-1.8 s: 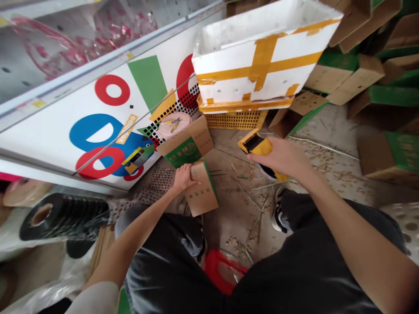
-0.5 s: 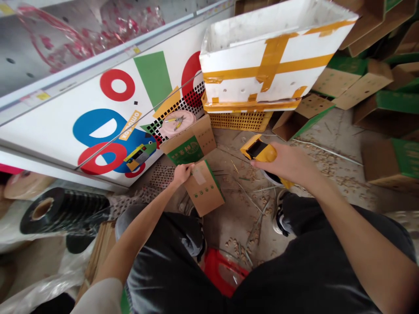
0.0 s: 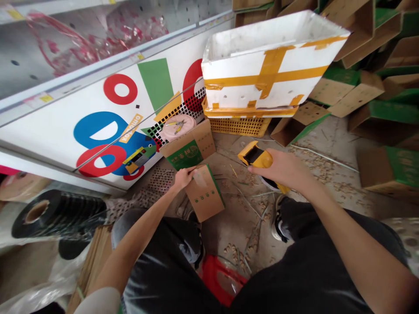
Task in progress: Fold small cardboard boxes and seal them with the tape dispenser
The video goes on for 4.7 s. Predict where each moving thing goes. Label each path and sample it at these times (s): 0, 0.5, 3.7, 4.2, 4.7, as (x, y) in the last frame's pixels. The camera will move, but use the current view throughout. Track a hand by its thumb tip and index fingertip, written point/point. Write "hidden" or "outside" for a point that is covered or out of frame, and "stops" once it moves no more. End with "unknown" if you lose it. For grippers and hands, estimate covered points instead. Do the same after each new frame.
yellow tape dispenser: (261, 161) (260, 162) (256, 172) (257, 175) (257, 177)
small brown and green cardboard box: (204, 194) (208, 196) hidden hidden (239, 217)
right hand: (248, 168)/(263, 163) (250, 171)/(264, 165) (249, 184)/(261, 172) (250, 188)/(262, 175) (251, 189)/(262, 177)

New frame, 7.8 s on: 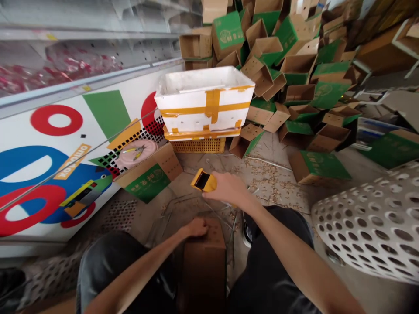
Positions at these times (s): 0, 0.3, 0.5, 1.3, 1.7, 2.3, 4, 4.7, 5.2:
yellow tape dispenser: (208, 182) (205, 182) (205, 182) (201, 184) (200, 185) (200, 186) (200, 188) stops
small brown and green cardboard box: (204, 262) (200, 271) (199, 268) (200, 268) (200, 267) (200, 266) hidden (205, 268) (202, 269)
left hand: (208, 229)/(210, 232) (197, 229)/(204, 230) (195, 227)/(201, 230) (202, 230)/(211, 232) unknown
right hand: (204, 194)/(213, 183) (203, 194)/(211, 182) (203, 194)/(211, 182) (201, 196)/(208, 182) (200, 197)/(207, 182) (201, 198)/(206, 184) (201, 199)/(207, 185) stops

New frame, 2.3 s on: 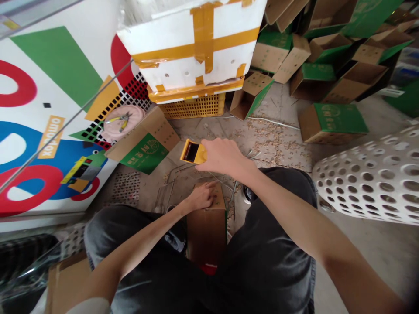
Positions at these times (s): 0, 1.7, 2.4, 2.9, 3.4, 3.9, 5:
yellow tape dispenser: (196, 154) (197, 155) (197, 156) (195, 158) (196, 158) (196, 159) (196, 163)
right hand: (198, 166)/(205, 150) (199, 167)/(205, 152) (201, 168)/(205, 152) (200, 169)/(203, 154) (201, 170)/(204, 154) (201, 170)/(205, 155) (201, 174)/(205, 159)

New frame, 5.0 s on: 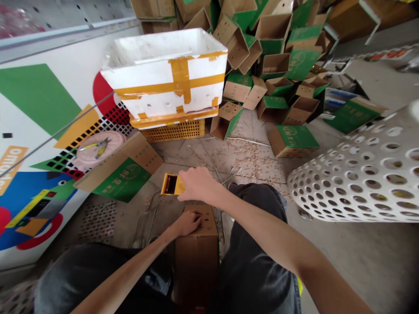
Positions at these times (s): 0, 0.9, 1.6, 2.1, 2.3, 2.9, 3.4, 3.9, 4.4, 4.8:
small brown and green cardboard box: (197, 254) (197, 253) (194, 252) (193, 252) (193, 251) (194, 251) (193, 248) (195, 246) (194, 245) (195, 243)
left hand: (201, 217)/(202, 222) (198, 217)/(198, 222) (194, 218)/(197, 218) (194, 218)/(197, 213) (196, 218)/(197, 214) (204, 221)/(200, 213) (199, 251)/(200, 219) (199, 232)/(199, 216) (198, 226)/(198, 214) (198, 221)/(198, 214)

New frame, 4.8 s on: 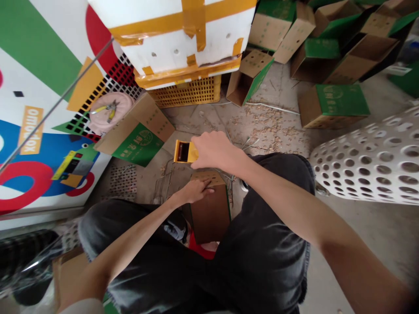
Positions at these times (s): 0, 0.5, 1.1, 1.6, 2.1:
small brown and green cardboard box: (210, 207) (205, 196) stops
left hand: (214, 189)/(213, 182) (199, 171)/(199, 170) (197, 171)/(196, 166) stops

